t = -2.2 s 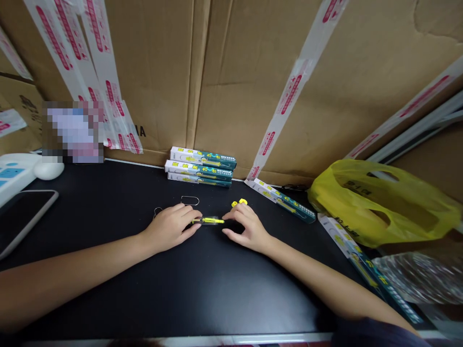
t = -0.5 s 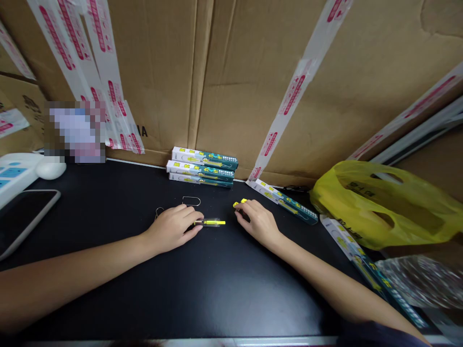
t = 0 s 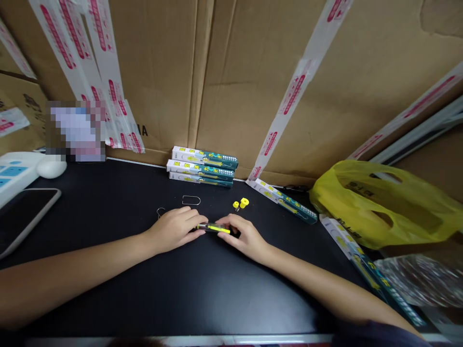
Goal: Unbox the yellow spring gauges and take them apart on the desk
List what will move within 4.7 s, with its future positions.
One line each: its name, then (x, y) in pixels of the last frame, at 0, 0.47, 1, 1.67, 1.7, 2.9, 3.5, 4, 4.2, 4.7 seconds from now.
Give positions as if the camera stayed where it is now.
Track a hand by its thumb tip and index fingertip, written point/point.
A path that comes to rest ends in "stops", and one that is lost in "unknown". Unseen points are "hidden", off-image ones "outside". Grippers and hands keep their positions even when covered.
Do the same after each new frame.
clear plastic tube: (205, 227) (220, 216) (224, 215) (245, 196) (249, 194) (221, 192) (219, 196) stops
yellow rod with spring: (198, 227) (201, 219) (201, 217) (197, 209) (197, 209) (200, 222) (201, 219) (199, 228) (201, 229) (200, 234)
flat yellow threaded stem: (219, 229) (238, 212) (235, 215) (233, 200) (232, 198) (231, 228) (228, 220) (220, 229) (224, 232) (223, 233)
metal hook: (161, 211) hidden hidden hidden hidden hidden hidden (158, 217) (157, 216) (155, 219)
left hand: (202, 231)/(206, 224) (201, 222)/(201, 216) (202, 221)/(204, 214) (199, 211)/(194, 218) (198, 211)/(194, 218) (200, 223)/(196, 225) (201, 220)/(197, 222) (205, 232)/(209, 223) (205, 233)/(208, 229) (205, 237)/(209, 232)
right hand: (219, 235)/(216, 228) (239, 211)/(236, 212) (241, 207)/(240, 212) (267, 185)/(269, 188) (269, 184)/(271, 187) (248, 191)/(241, 186) (227, 221)/(225, 221) (220, 232)/(218, 232) (218, 235)/(216, 235) (217, 236)/(215, 235)

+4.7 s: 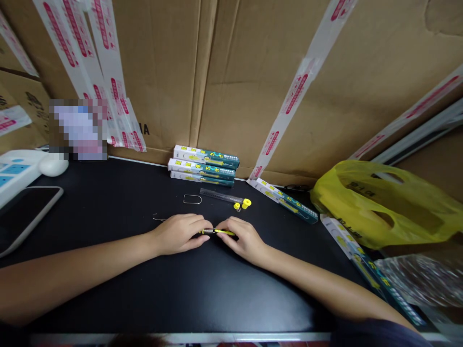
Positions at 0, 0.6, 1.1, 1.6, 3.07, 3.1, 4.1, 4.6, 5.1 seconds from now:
flat yellow threaded stem: (224, 232) (222, 232) (218, 235) (215, 235) (214, 235) (214, 235) (218, 238) (216, 233) (222, 223)
right hand: (219, 235)/(217, 234) (219, 235)/(216, 236) (217, 238)/(215, 237) (216, 240)/(214, 240) (216, 234)/(216, 240) (217, 233)/(216, 240) (215, 242)/(219, 243) (220, 233)/(222, 241) (225, 223)/(225, 229)

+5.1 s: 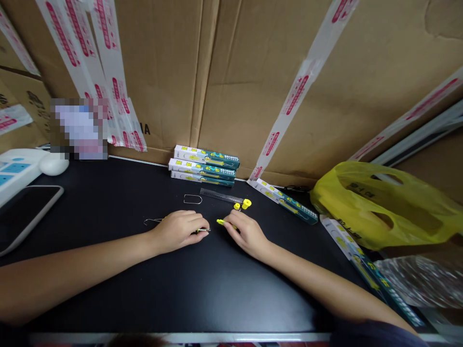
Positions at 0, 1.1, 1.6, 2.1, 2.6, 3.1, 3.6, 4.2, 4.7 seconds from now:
yellow rod with spring: (197, 230) (196, 227) (203, 233) (206, 229) (211, 234) (206, 218) (210, 235) (208, 234) (204, 240)
flat yellow threaded stem: (222, 223) (231, 210) stops
metal hook: (150, 221) (154, 221) (160, 222) (185, 223) (209, 223) (234, 224) (235, 229) (232, 228) (228, 228)
yellow flanged end cap: hidden (169, 216) (181, 213) (193, 209) (224, 221) (220, 217) (220, 236) (217, 235) (211, 242)
left hand: (206, 232)/(206, 232) (199, 230)/(211, 221) (205, 236)/(215, 227) (204, 230)/(211, 229) (200, 240)/(214, 243) (196, 222)/(199, 221) (205, 239)/(221, 230) (202, 234)/(216, 230) (210, 251)/(211, 234)
right hand: (225, 223)/(225, 229) (227, 222)/(228, 219) (216, 241)/(216, 237) (223, 245)/(217, 229) (226, 226)/(222, 228) (229, 226)/(227, 233) (228, 230)/(227, 237) (224, 228)/(224, 235) (215, 239)/(219, 240)

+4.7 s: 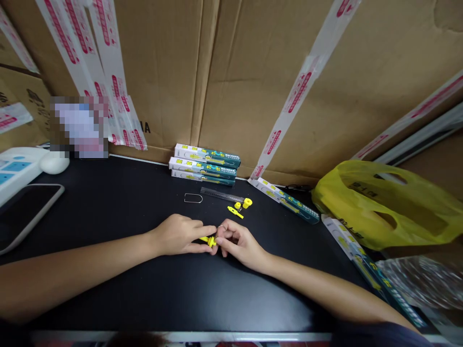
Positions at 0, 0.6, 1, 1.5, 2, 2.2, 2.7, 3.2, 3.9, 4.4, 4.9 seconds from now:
yellow rod with spring: (205, 239) (206, 236) (207, 238) (206, 235) (206, 233) (207, 236) (208, 237) (208, 232) (212, 232) stops
yellow flanged end cap: (211, 241) (203, 235) (202, 237) (200, 236) (201, 233) hidden hidden hidden hidden hidden hidden
left hand: (211, 250)/(211, 233) (203, 239)/(202, 237) (203, 242)/(212, 232) (208, 237)/(216, 230) (209, 235)/(215, 222) (208, 237)/(223, 218) (210, 238)/(220, 223) (209, 233)/(219, 219) (207, 232)/(202, 236) stops
right hand: (216, 239)/(220, 239) (217, 236)/(222, 234) (217, 234)/(222, 237) (216, 238)/(223, 242) (214, 240)/(212, 252) (214, 246)/(213, 258) (213, 245)/(215, 259) (212, 238)/(214, 250) (213, 238)/(218, 250) (211, 239)/(220, 253) (212, 238)/(214, 252)

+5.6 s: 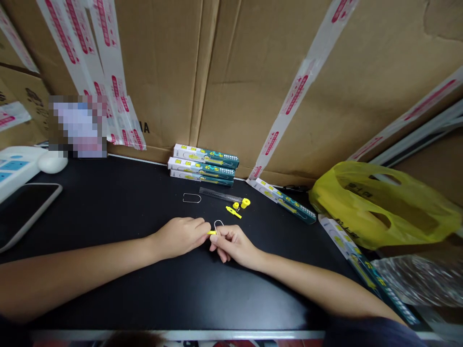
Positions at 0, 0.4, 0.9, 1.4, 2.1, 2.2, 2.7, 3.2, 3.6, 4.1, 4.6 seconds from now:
yellow rod with spring: (211, 232) (212, 232) (207, 234) (210, 234) (213, 237) (212, 236) (211, 238) (210, 237) (210, 237) (210, 235) (203, 222)
metal hook: (218, 225) (217, 222) (218, 226) (218, 226) (219, 229) (219, 228) (217, 231) (217, 230) (217, 231) (216, 229) (216, 234)
left hand: (205, 233)/(202, 236) (202, 231)/(201, 234) (206, 233)/(213, 221) (207, 236)/(206, 234) (204, 234)/(200, 237) (204, 233)/(198, 237) (205, 236)/(198, 239) (206, 236)/(198, 239) (206, 236)/(199, 240) (206, 236)/(200, 239) (202, 220)/(195, 225)
right hand: (210, 237)/(213, 251) (211, 234)/(211, 248) (209, 239)/(213, 251) (208, 240)/(213, 253) (209, 242)/(214, 258) (209, 241)/(214, 256) (208, 242)/(215, 257) (208, 241)/(214, 258) (209, 243)/(214, 259) (210, 242)/(217, 259) (210, 246)/(222, 258)

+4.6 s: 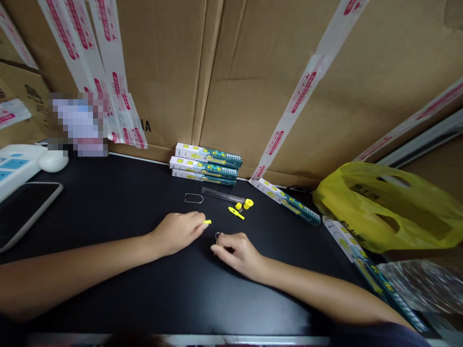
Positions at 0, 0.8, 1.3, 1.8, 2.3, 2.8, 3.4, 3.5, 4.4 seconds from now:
clear plastic tube: (223, 195) (223, 195) (223, 195) (223, 195) (223, 195) (223, 195) (223, 195) (223, 195) (210, 189)
metal hook: (218, 236) (199, 200) stops
yellow flanged end cap: hidden (203, 229) (203, 228) (212, 227) (214, 222) (245, 206) (251, 217) (251, 217) (247, 220)
left hand: (204, 221)/(197, 226) (194, 231)/(207, 227) (198, 230)/(208, 222) (203, 227)/(206, 220) (204, 224)/(204, 223) (202, 224)/(203, 224) (202, 226)/(210, 226) (202, 226)/(209, 224) (205, 220)/(207, 219)
right hand: (213, 248)/(225, 260) (198, 204)/(203, 209) (205, 243)/(207, 222) (207, 234)/(212, 227) (211, 227)/(214, 221) (245, 210)/(244, 208) (252, 217)/(248, 213) (253, 219)/(249, 212) (226, 193)/(220, 187)

